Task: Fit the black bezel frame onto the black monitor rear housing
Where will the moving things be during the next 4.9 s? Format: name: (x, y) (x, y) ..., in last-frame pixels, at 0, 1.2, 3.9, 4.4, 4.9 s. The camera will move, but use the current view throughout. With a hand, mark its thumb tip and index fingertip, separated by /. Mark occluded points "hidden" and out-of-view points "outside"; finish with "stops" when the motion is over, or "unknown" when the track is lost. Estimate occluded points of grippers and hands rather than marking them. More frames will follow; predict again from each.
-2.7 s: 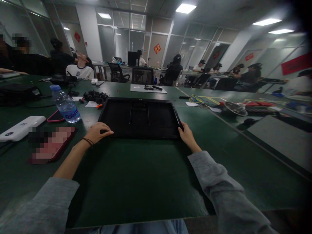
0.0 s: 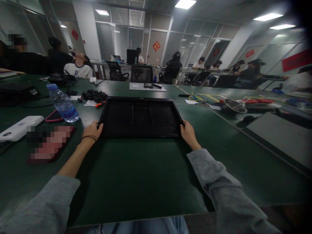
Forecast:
black monitor bezel frame: (141, 116) (141, 116) hidden (172, 89) (145, 108)
black monitor rear housing: (141, 118) (141, 118) (217, 118) stops
left hand: (102, 124)/(98, 124) (112, 128)/(109, 119) (102, 122)/(100, 121) (101, 120)/(96, 116) (102, 121)/(99, 116)

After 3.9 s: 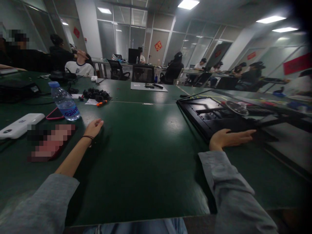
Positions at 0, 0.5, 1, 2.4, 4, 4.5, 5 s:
black monitor bezel frame: hidden (175, 90) (147, 108) (147, 105) (147, 111) (147, 95) (149, 98)
left hand: (103, 121)/(101, 119) (102, 119)/(97, 115) (103, 120)/(101, 115) (102, 119)/(97, 111) (117, 128)/(113, 126) (113, 121)/(109, 120) (114, 121)/(109, 119)

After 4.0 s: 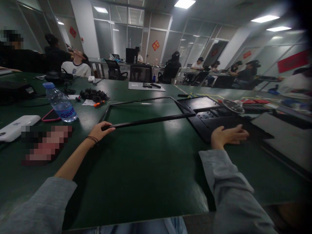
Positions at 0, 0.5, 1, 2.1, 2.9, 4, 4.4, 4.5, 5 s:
black monitor bezel frame: (145, 111) (145, 95) (148, 97) (146, 115) (145, 115) (142, 115) stops
black monitor rear housing: (217, 118) (216, 117) hidden (146, 116) (145, 116) (142, 117) stops
left hand: (115, 128)/(112, 127) (111, 122)/(107, 121) (112, 122)/(108, 120) (114, 129)/(113, 125) (104, 125)/(102, 122) (104, 125)/(100, 122) (103, 120)/(95, 114) (109, 122)/(102, 113) (106, 121)/(102, 113)

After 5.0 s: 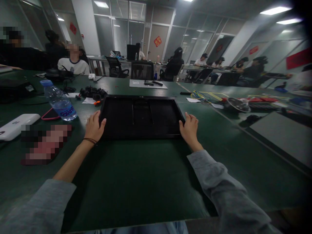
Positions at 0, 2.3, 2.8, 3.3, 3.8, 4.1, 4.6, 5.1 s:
black monitor bezel frame: (141, 116) hidden (153, 96) (141, 117) (142, 121) (145, 103) (140, 104) (140, 121)
black monitor rear housing: (141, 118) (226, 119) stops
left hand: (105, 120)/(101, 112) (99, 122)/(97, 119) (99, 117)/(91, 113) (102, 123)/(101, 120) (101, 124)/(101, 120) (96, 116)/(90, 108) (98, 121)/(95, 113) (100, 125)/(100, 121)

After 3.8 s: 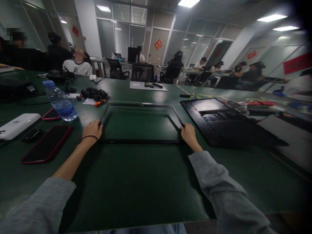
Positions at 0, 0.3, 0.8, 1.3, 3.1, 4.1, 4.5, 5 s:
black monitor bezel frame: (142, 122) (145, 104) (141, 105) (140, 122) (148, 96) (148, 115) (144, 118) (144, 118)
black monitor rear housing: (225, 122) (225, 122) (225, 122) (225, 122) (179, 113) (148, 116) (144, 119) (144, 119)
left hand: (101, 124)/(101, 120) (97, 117)/(91, 108) (99, 121)/(96, 113) (101, 126)/(100, 122) (111, 121)/(108, 120) (120, 132)/(120, 130) (120, 133)/(114, 137) (105, 125)/(101, 120)
right hand: (183, 127)/(183, 124) (190, 120)/(193, 114) (182, 124)/(182, 120) (179, 129)/(178, 126) (187, 125)/(196, 116) (189, 125)/(189, 120) (185, 125)/(184, 120) (186, 126)/(185, 121)

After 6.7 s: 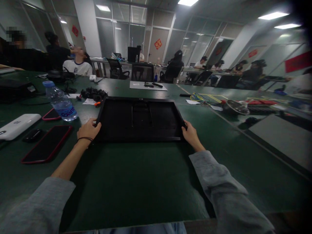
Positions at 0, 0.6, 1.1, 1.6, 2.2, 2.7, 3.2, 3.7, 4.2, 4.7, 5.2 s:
black monitor bezel frame: (141, 118) (141, 119) (141, 119) (140, 120) (164, 114) (165, 108) (166, 101) (168, 91) (143, 107) (140, 124) (147, 105)
black monitor rear housing: (141, 120) (141, 120) (141, 120) (140, 121) (164, 115) (187, 118) (226, 122) stops
left hand: (101, 123)/(96, 120) (117, 128)/(118, 122) (100, 121)/(96, 116) (97, 121)/(95, 118) (97, 121)/(93, 119) (97, 121)/(94, 118) (98, 121)/(94, 118) (96, 116)/(88, 114) (98, 119)/(95, 114) (102, 127)/(101, 124) (100, 117)/(97, 111)
right hand: (182, 127)/(182, 120) (166, 128)/(165, 121) (183, 125)/(184, 119) (175, 126)/(178, 119) (190, 124)/(193, 119) unknown

